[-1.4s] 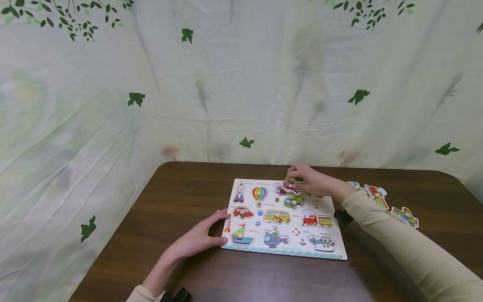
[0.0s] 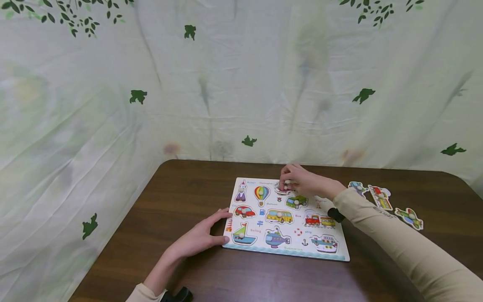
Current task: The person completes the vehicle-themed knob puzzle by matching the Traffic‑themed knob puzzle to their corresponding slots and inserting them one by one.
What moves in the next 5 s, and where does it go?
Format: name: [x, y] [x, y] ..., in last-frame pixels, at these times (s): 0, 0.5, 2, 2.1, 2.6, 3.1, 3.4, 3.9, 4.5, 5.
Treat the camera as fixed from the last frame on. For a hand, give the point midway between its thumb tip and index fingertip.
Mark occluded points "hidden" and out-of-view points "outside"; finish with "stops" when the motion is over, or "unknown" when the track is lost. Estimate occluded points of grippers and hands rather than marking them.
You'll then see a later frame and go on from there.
right hand: [278, 188] [279, 188] [284, 180] [285, 180] [299, 179] [318, 181] [332, 184] [360, 189] [382, 206] [387, 212]

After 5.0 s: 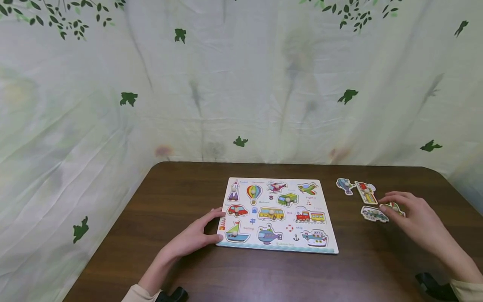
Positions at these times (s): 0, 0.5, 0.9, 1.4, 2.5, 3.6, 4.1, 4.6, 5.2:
cruise ship puzzle piece: [374, 214] [374, 214] [375, 216] [375, 219] [366, 213] [343, 226] [338, 229] [331, 231] [323, 235]
right hand: [372, 205] [370, 210] [371, 216] [369, 219] [359, 214] [337, 224] [332, 229] [326, 231] [318, 237]

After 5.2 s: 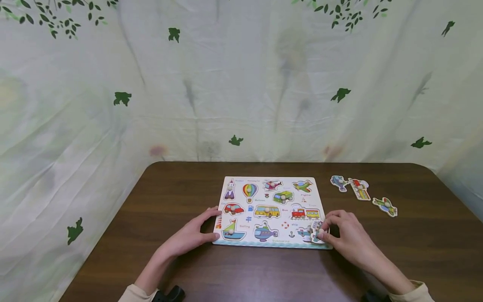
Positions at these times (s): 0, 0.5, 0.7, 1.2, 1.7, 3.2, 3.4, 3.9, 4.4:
right hand: [313, 234] [310, 235] [307, 234] [306, 235] [302, 238] [309, 229] [320, 222] [353, 208] [375, 200]

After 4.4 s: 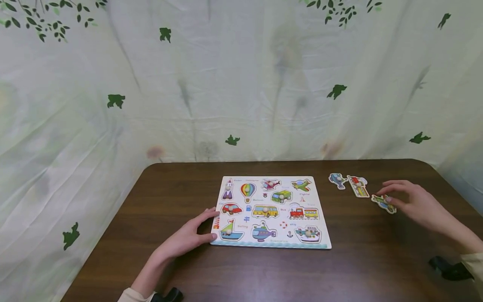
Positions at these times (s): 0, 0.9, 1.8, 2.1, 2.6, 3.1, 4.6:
green and yellow airplane puzzle piece: [384, 203] [384, 203] [382, 206] [382, 207] [381, 206] [379, 205] [353, 193]
right hand: [374, 198] [379, 203] [378, 207] [376, 209] [374, 208] [375, 206] [348, 194]

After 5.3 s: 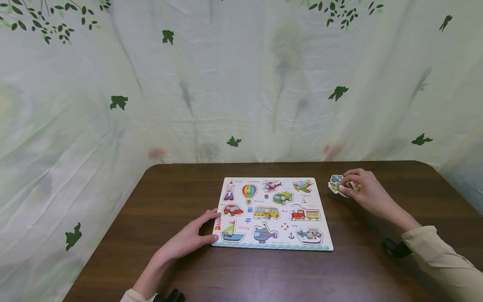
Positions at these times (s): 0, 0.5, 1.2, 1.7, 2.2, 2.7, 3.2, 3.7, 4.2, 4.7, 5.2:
green and yellow airplane puzzle piece: [338, 189] [327, 186] [310, 186] [303, 187] stops
right hand: [333, 190] [322, 186] [305, 185] [298, 186] [295, 186] [295, 186] [301, 183] [321, 176] [330, 176] [332, 181] [331, 181]

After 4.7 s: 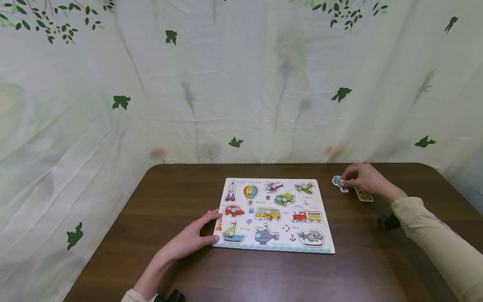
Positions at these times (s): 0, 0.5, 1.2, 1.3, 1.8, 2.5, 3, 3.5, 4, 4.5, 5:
blue submarine puzzle piece: [340, 183] [340, 183] [332, 186] [331, 187] [327, 192] [309, 204] [298, 212] [286, 220] [274, 225] [264, 234] [262, 236]
right hand: [334, 183] [333, 182] [326, 186] [326, 187] [321, 193] [303, 204] [293, 212] [282, 221] [270, 226] [260, 234] [258, 235]

